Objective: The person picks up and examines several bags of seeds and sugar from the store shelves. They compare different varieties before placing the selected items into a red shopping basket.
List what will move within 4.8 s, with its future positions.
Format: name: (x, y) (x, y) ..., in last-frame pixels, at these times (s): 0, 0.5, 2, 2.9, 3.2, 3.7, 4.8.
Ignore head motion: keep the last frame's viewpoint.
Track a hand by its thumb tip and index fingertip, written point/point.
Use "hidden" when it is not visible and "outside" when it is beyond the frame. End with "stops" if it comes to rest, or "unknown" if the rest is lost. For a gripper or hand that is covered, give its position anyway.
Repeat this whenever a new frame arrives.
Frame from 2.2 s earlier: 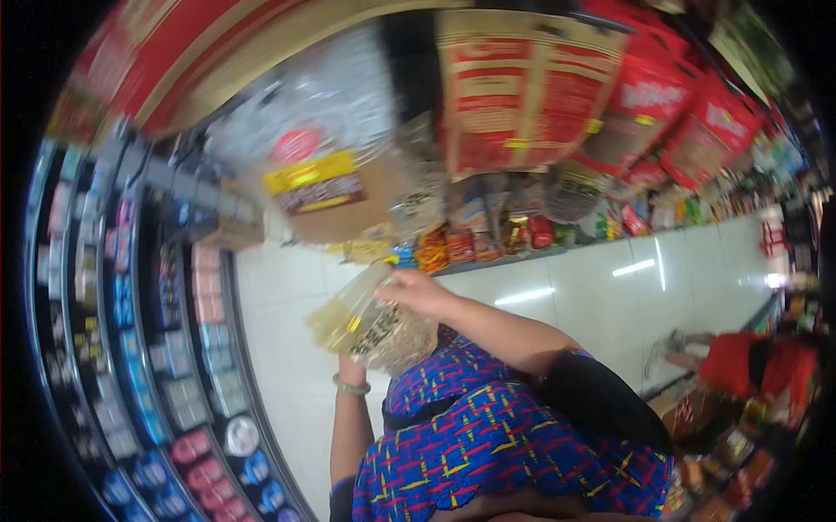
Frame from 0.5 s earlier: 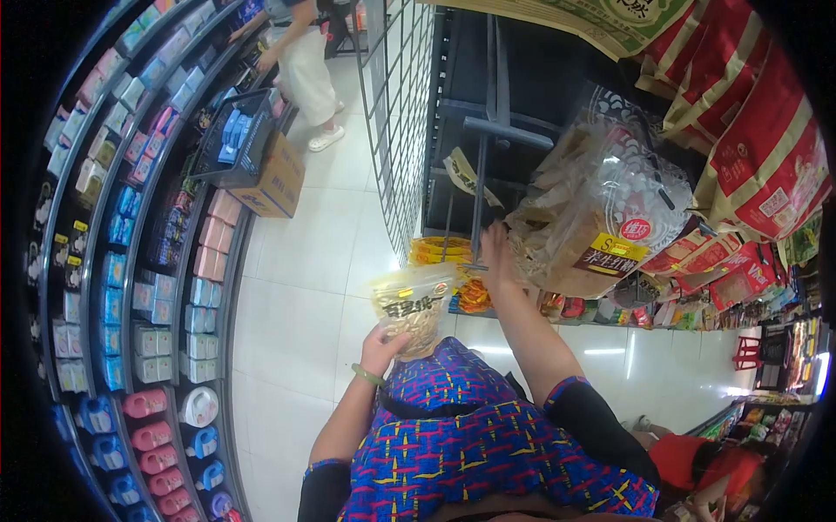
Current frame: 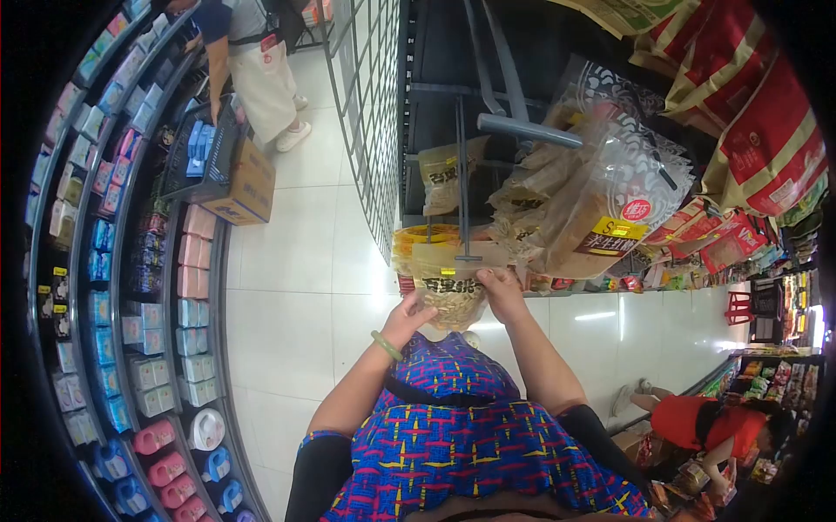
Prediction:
clear bag of pale seeds: (448, 290) (457, 272) (450, 177) stops
clear bag of pale seeds: (520, 238) (520, 238) (520, 238) hidden hidden (574, 278) (476, 288)
left hand: (435, 309)/(434, 292) (400, 325)/(400, 313) (401, 327)/(403, 321) (471, 342)/(467, 335) (485, 350)/(479, 344) (508, 359)/(495, 353) (418, 395)/(411, 388)
right hand: (480, 273)/(471, 271) (485, 251)/(483, 250) (493, 244)/(487, 236) (564, 239)/(564, 227) (566, 242)/(564, 237) (593, 264)/(586, 261) (494, 258)/(488, 252)

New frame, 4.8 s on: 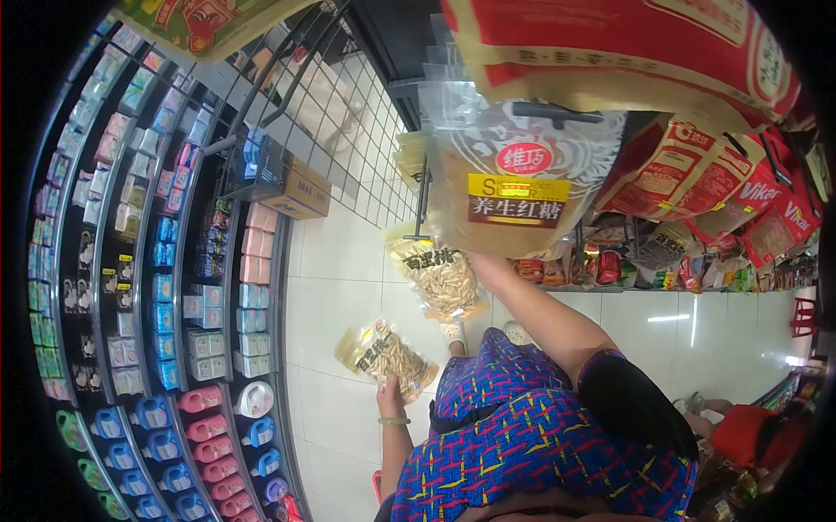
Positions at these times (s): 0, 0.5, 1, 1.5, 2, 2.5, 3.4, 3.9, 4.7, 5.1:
clear bag of pale seeds: (438, 271) (427, 205) (413, 181) stops
clear bag of pale seeds: (389, 360) (390, 335) (431, 291) (433, 261) (438, 237) hidden hidden hidden (420, 206) (420, 206)
clear bag of pale seeds: hidden hidden hidden hidden hidden hidden (579, 242) (585, 281) (442, 327) (427, 278)
clear bag of pale seeds: hidden hidden hidden hidden hidden hidden hidden hidden (398, 314) (379, 343)
left hand: (395, 375)/(395, 369) (396, 355)/(397, 351) (430, 317)/(430, 309) (414, 332)/(418, 324) (425, 339)/(428, 332) (444, 343)/(445, 338) (464, 358)/(459, 348) (459, 349)/(456, 342) (430, 341)/(432, 327) (382, 360)/(387, 349)
right hand: (460, 241)/(458, 235) (458, 236)/(460, 232) (446, 263)/(442, 261) (452, 247)/(458, 239) (466, 242)/(470, 232) (559, 211)/(568, 199) (567, 230)/(569, 231) (572, 289)/(572, 285) (452, 282)/(448, 284) (450, 248)/(456, 243)

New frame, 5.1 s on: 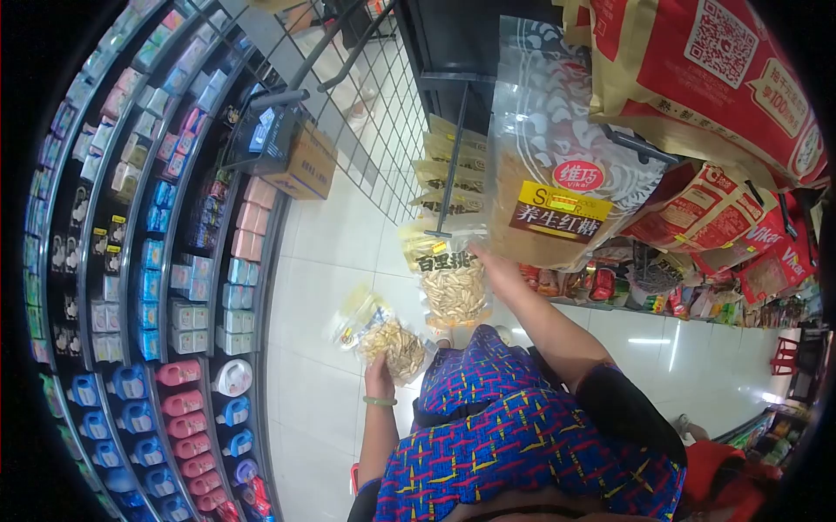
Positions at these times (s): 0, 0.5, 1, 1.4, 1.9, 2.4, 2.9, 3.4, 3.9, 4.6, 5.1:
clear bag of pale seeds: (449, 277) (449, 259) (454, 206) (450, 190) (450, 190) hidden hidden hidden hidden hidden hidden
clear bag of pale seeds: (380, 337) (380, 335) (417, 313) (448, 298) (451, 275) (454, 262) hidden hidden hidden hidden hidden
clear bag of black seeds: (653, 270) (653, 270) (653, 270) (653, 270) (653, 270) (653, 270) (653, 270) (653, 270) (653, 270) (656, 285) (660, 296)
left hand: (382, 354)/(387, 343) (384, 355)/(386, 343) (416, 336)/(417, 326) (438, 308)/(444, 299) (418, 307)/(419, 295) (420, 330)/(423, 321) (442, 342)/(443, 333) (493, 336)/(493, 327) (471, 350)/(468, 341) (478, 345)/(474, 338) (461, 344)/(459, 338)
right hand: (470, 249)/(474, 244) (467, 241)/(474, 234) (469, 237)/(474, 230) (478, 265)/(474, 260) (467, 250)/(468, 247) (473, 242)/(474, 239) (519, 282)/(519, 274) (699, 290)/(717, 284) (712, 277)/(714, 257) (705, 282)/(705, 275) (710, 293)/(709, 292)

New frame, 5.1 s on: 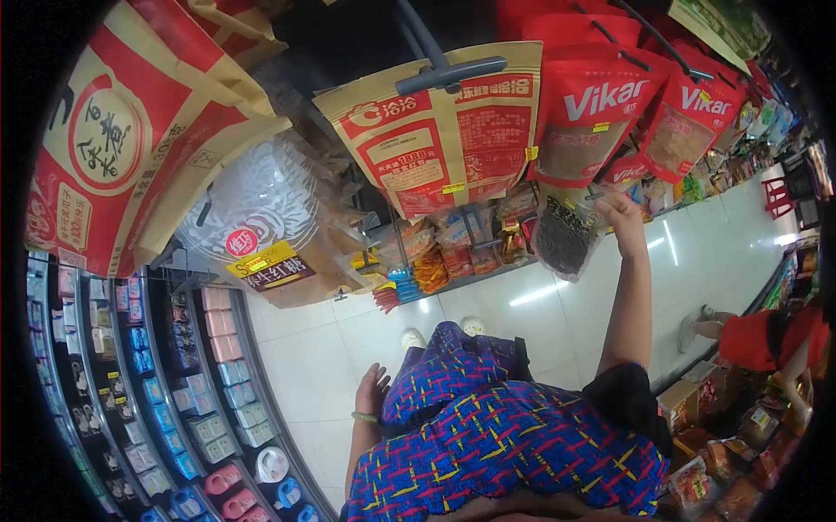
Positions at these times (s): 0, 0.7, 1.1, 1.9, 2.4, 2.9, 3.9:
clear bag of black seeds: (566, 232) (502, 327) (467, 327) (414, 326) (413, 349) (385, 347) (376, 353)
clear bag of black seeds: hidden hidden hidden (352, 361) (346, 335) (326, 343) (318, 352)
left hand: (370, 371)/(377, 364) (451, 334)/(429, 282) (417, 339)/(411, 319) (337, 371)/(339, 365) (321, 344)/(326, 341) (351, 359)/(357, 353) (345, 367)/(353, 359)
right hand: (601, 205)/(601, 205) (535, 309)/(535, 306) (461, 293)/(453, 276) (407, 278)/(397, 277) (380, 321)/(380, 320) (354, 297)/(351, 298) (364, 326)/(355, 321)

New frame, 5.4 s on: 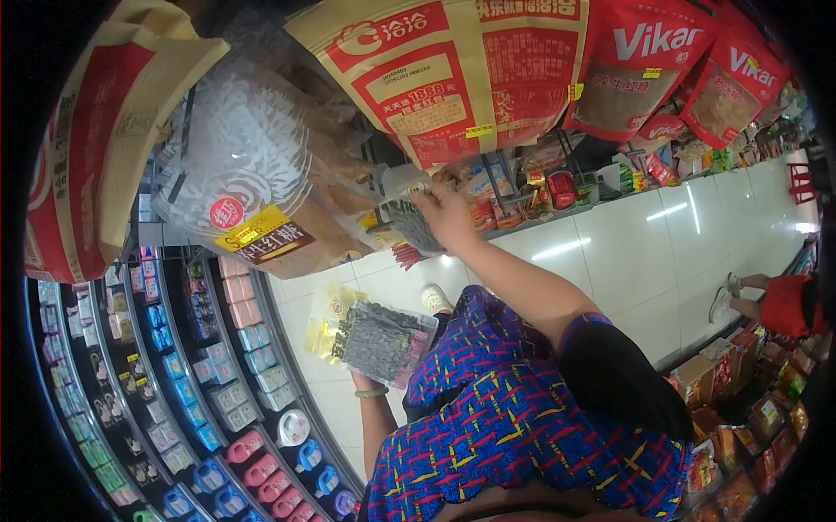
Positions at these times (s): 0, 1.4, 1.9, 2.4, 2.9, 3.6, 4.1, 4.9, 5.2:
clear bag of black seeds: (413, 213) (413, 256) (415, 249) (403, 184) (395, 176) (395, 176) hidden hidden hidden
clear bag of black seeds: (374, 338) (382, 327) (382, 326) (388, 324) (392, 313) (422, 253) (410, 188) (388, 176) (388, 176)
clear bag of black seeds: hidden hidden hidden hidden hidden hidden (384, 326) (421, 254) (418, 245)
left hand: (356, 345)/(367, 332) (354, 340)/(362, 328) (355, 341)/(362, 328) (358, 336)/(363, 326) (350, 314)/(363, 306) unknown
right hand: (417, 198)/(421, 194) (422, 242)/(419, 232) (430, 235)/(430, 223) (425, 179)/(429, 172) (400, 290)/(398, 282) (429, 230)/(429, 220) (423, 188)/(432, 174) (421, 244)/(419, 230) (418, 237)/(424, 222)

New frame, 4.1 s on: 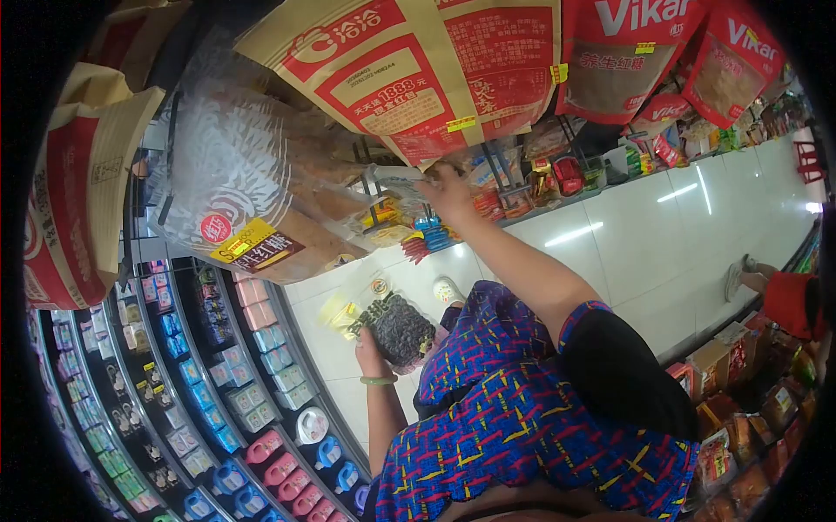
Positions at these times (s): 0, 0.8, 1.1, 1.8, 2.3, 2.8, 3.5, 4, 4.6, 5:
clear bag of black seeds: (408, 185) (384, 174) (384, 174) hidden hidden hidden hidden hidden hidden hidden
clear bag of black seeds: (389, 326) (420, 253) (417, 243) (415, 197) (415, 197) (415, 197) (415, 197) (415, 197) (415, 197) hidden
red Vikar sugar pouch: (662, 112) (662, 112) (662, 112) (662, 112) (662, 112) (662, 112) (686, 165) (519, 215) (504, 195) (490, 184)
left hand: (360, 327)/(372, 318) (365, 322)/(385, 308) (366, 328)/(386, 315) (365, 307)/(387, 301) (432, 291)/(432, 275) (503, 305)/(501, 290) (535, 305)/(528, 296) (528, 329)/(518, 320) (510, 343)/(502, 332) (516, 343)/(511, 335)
right hand: (422, 184)/(431, 168) (421, 242)/(419, 227) (419, 234)/(424, 219) (475, 232)/(478, 224) (644, 222)/(645, 213) (696, 115)/(696, 95) (709, 159)/(702, 146) (553, 196)/(541, 188) (528, 178)/(521, 170) (603, 187)/(594, 174)

